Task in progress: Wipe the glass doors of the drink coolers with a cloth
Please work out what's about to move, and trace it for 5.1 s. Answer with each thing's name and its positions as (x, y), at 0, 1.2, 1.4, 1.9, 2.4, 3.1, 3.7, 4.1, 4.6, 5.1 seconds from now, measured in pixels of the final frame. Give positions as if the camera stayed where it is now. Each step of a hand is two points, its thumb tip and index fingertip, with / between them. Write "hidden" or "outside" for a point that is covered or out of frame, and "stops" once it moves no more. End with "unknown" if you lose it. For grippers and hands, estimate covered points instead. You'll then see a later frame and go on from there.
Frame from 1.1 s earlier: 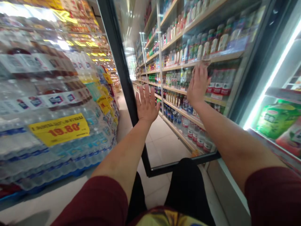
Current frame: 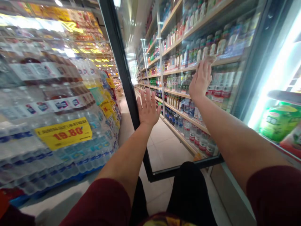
small pale cloth: (208, 61) (210, 80) (203, 82) (212, 87) (193, 90) (209, 88) (189, 86) (195, 73) (211, 88) (210, 90)
right hand: (194, 75)/(197, 62) (199, 91)/(202, 80) (194, 96)/(195, 85) (201, 96)/(205, 85) (188, 102)/(188, 91) (196, 101)/(199, 89) (187, 100)/(184, 90) (189, 90)/(186, 78) (198, 98)/(202, 87) (198, 101)/(201, 91)

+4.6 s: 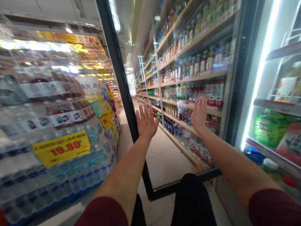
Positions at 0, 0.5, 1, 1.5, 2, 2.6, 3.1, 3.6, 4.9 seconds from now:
small pale cloth: (203, 99) (203, 101) (187, 112) (193, 88) (209, 97) (185, 115) (188, 102) (206, 100) (186, 94)
right hand: (193, 109)/(196, 99) (193, 111)/(195, 102) (187, 120)/(184, 111) (187, 101)/(185, 92) (198, 106)/(201, 96) (184, 126)/(180, 118) (186, 111)/(182, 102) (197, 108)/(199, 98) (182, 106)/(180, 96)

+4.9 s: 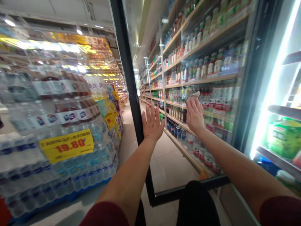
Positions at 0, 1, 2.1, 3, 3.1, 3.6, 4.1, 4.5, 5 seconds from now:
small pale cloth: (195, 96) (207, 105) (214, 81) (219, 82) (198, 83) (207, 101) (223, 113) (219, 115) (203, 119)
right hand: (190, 109)/(188, 99) (199, 114)/(200, 104) (199, 92)/(202, 82) (207, 87)/(209, 79) (195, 96)/(194, 85) (200, 112)/(199, 102) (211, 119)/(215, 110) (208, 121)/(213, 111) (197, 130)/(196, 120)

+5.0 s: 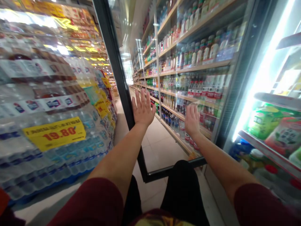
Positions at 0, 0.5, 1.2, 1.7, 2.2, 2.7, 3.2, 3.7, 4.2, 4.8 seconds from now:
small pale cloth: (193, 107) (180, 120) (198, 115) (177, 121) (177, 112) (190, 97) (197, 84) (174, 91) (174, 92) (170, 95)
left hand: (154, 106)/(148, 93) (154, 106)/(148, 93) (154, 106)/(148, 93) (154, 106)/(148, 92) (154, 106)/(148, 93) (154, 107)/(148, 93) (154, 106)/(148, 93) (155, 106)/(148, 93) (154, 106)/(148, 94) (166, 111)/(168, 101)
right hand: (187, 117)/(186, 107) (182, 127)/(177, 120) (187, 123)/(191, 113) (178, 131)/(173, 123) (178, 120)/(172, 113) (184, 107)/(182, 97) (185, 98)/(186, 87) (173, 104)/(168, 94) (168, 102)/(168, 90) (173, 102)/(178, 87)

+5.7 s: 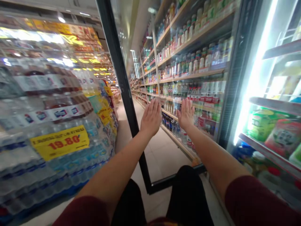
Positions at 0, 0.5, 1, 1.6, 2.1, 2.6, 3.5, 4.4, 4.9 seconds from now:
small pale cloth: (157, 101) (164, 112) (151, 100) (168, 115) (162, 110) (153, 102) (158, 111) (158, 118) (167, 134)
left hand: (159, 116)/(161, 104) (157, 122)/(166, 113) (151, 115)/(158, 103) (158, 122)/(168, 113) (156, 122)/(165, 112) (152, 121)/(155, 108) (154, 125)/(160, 113) (154, 129)/(160, 118) (158, 140)/(169, 132)

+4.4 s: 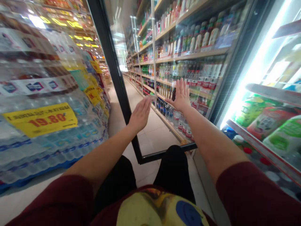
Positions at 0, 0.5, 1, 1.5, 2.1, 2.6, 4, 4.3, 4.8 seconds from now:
small pale cloth: (150, 99) (158, 116) (153, 108) (159, 110) (146, 81) (144, 78) (159, 106) (144, 85) (142, 90)
left hand: (145, 111)/(152, 99) (149, 122)/(160, 114) (146, 117)/(155, 108) (150, 119)/(160, 110) (146, 101)/(147, 88) (145, 99)/(147, 83) (153, 115)/(160, 104) (145, 105)/(146, 91) (144, 109)/(144, 96)

